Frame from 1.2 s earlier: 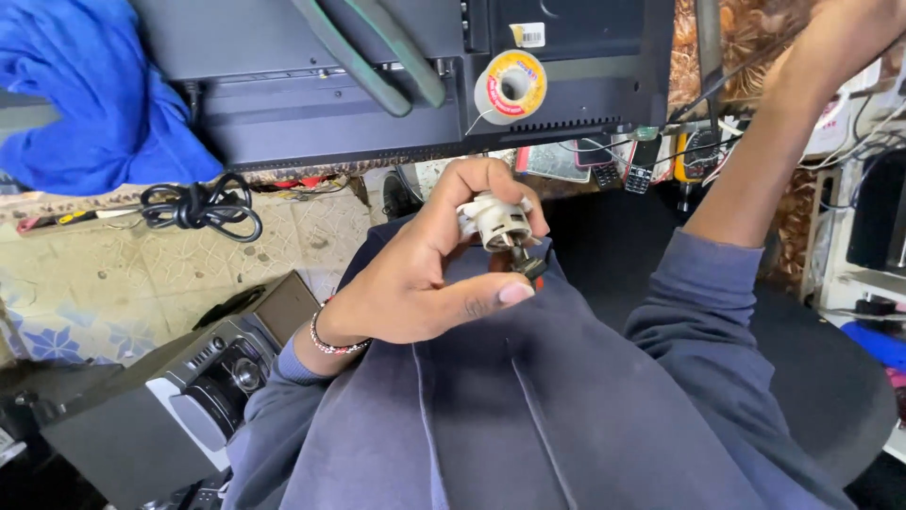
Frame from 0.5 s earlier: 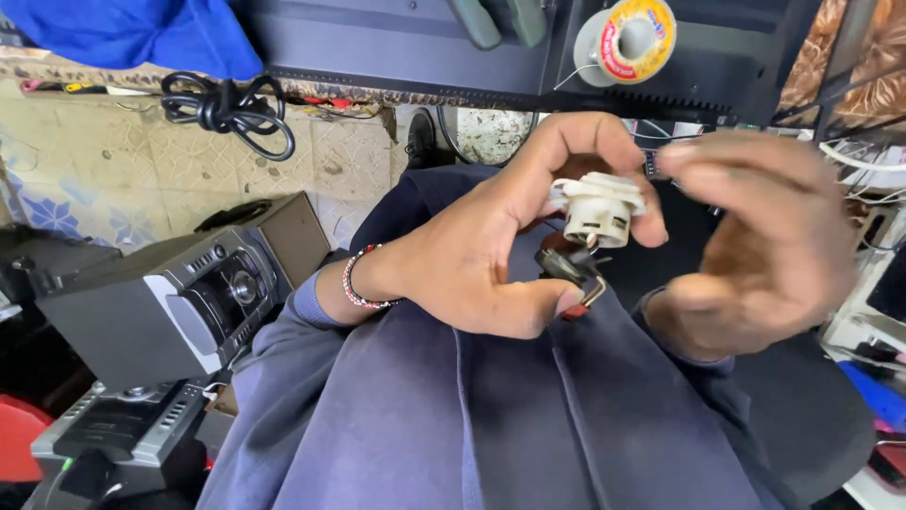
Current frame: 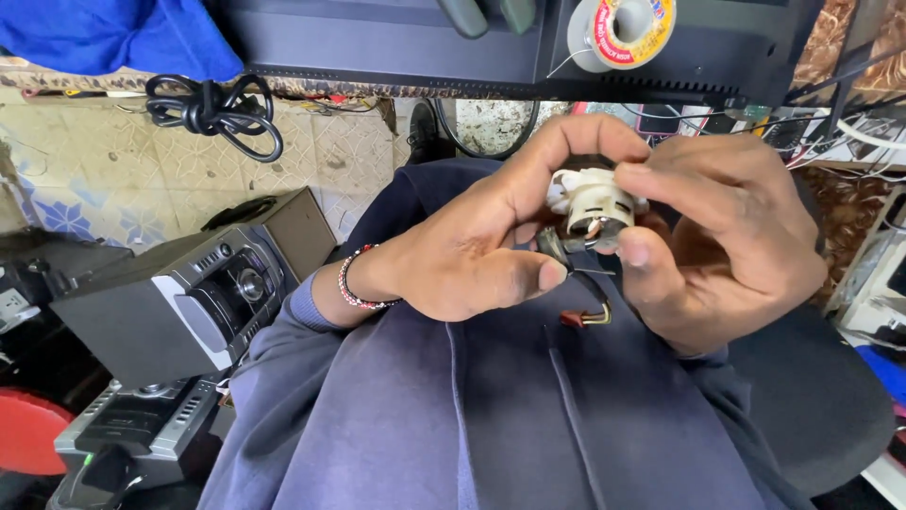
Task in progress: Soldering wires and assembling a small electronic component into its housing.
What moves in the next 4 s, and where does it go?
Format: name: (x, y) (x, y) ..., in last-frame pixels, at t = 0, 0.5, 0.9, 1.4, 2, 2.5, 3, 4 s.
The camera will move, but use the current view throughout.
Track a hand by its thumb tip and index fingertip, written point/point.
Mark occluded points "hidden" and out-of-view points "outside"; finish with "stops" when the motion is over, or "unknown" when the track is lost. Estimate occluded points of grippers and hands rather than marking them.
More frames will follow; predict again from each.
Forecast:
white round switch housing with black cap, cable and orange connector: (597, 208) (618, 156) (616, 155) (614, 153) (636, 163) (639, 173) (662, 182) (660, 190)
left hand: (566, 272)/(640, 157) (592, 190)/(602, 89) (584, 177)/(600, 92) (576, 185)/(599, 88) (584, 173)/(624, 128) (577, 176)/(629, 134) (588, 220)/(619, 120) (564, 196)/(623, 132)
right hand: (629, 232)/(636, 173) (631, 186)/(674, 131) (625, 182)/(660, 127) (633, 172)/(657, 122) (684, 167)/(682, 123) (693, 184)/(680, 133) (732, 186)/(692, 141) (732, 216)/(705, 151)

